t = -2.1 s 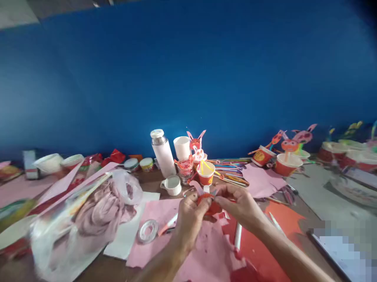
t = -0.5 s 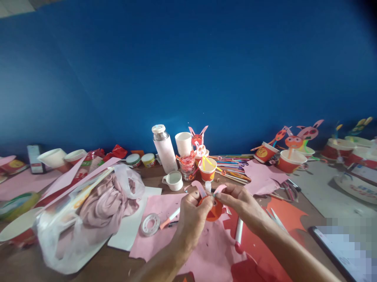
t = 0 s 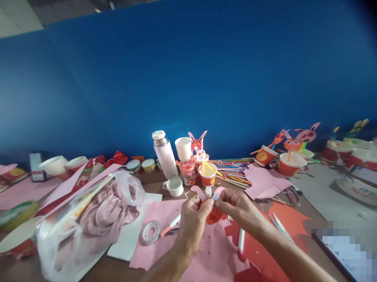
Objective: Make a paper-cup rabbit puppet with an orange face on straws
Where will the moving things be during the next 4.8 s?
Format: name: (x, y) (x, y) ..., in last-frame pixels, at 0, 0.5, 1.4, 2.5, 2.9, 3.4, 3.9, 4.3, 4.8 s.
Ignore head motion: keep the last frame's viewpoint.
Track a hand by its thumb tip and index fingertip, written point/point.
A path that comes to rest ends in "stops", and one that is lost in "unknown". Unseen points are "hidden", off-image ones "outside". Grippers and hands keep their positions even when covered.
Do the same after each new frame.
orange paper rabbit face with pink ears: (213, 211) (215, 205) (213, 204) (212, 203) (210, 199) (207, 199) (204, 241) (207, 252) (207, 252)
left hand: (212, 197)/(213, 204) (215, 199)/(214, 208) (214, 196)/(213, 207) (211, 196)/(214, 202) (210, 191)/(213, 197) (189, 202)/(193, 199) (178, 233)/(182, 235) (177, 240)/(182, 243) (191, 259)/(199, 265)
right hand: (214, 201)/(220, 210) (219, 196)/(223, 204) (216, 195)/(219, 203) (214, 193)/(215, 199) (214, 195)/(213, 198) (212, 201)/(215, 205) (211, 239)/(212, 237) (229, 239)/(225, 242) (235, 244)/(217, 232)

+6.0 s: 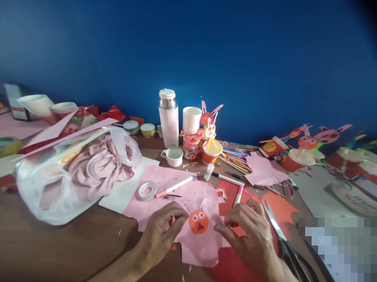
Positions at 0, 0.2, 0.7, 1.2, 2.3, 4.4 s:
left hand: (186, 217)/(190, 225) (208, 255)/(215, 246) (218, 266)/(229, 273) (159, 204)/(146, 225) (174, 208)/(167, 224) (182, 209)/(185, 214)
right hand: (219, 220)/(229, 230) (220, 240)/(235, 248) (219, 249)/(233, 258) (217, 233)/(221, 240) (214, 227)/(212, 224) (208, 226)/(212, 227)

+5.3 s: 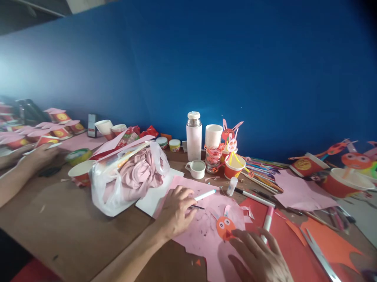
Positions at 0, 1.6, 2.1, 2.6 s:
small black pen: (197, 208) (194, 214) hidden hidden

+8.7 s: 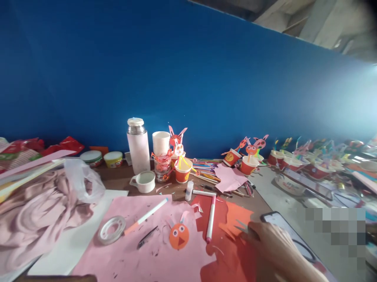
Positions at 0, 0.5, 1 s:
orange paper sheet with cut edges: (237, 222) (236, 221) (221, 221)
black-handled scissors: (253, 233) (264, 213) hidden
right hand: (246, 227)/(254, 240) (242, 215)/(242, 210) (231, 195)/(229, 202)

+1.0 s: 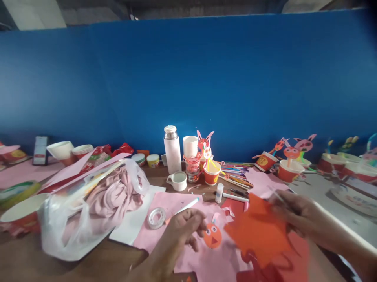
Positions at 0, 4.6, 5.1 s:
orange paper sheet with cut edges: (259, 230) (191, 192) (183, 192)
left hand: (201, 212)/(205, 221) (201, 200)/(203, 213) unknown

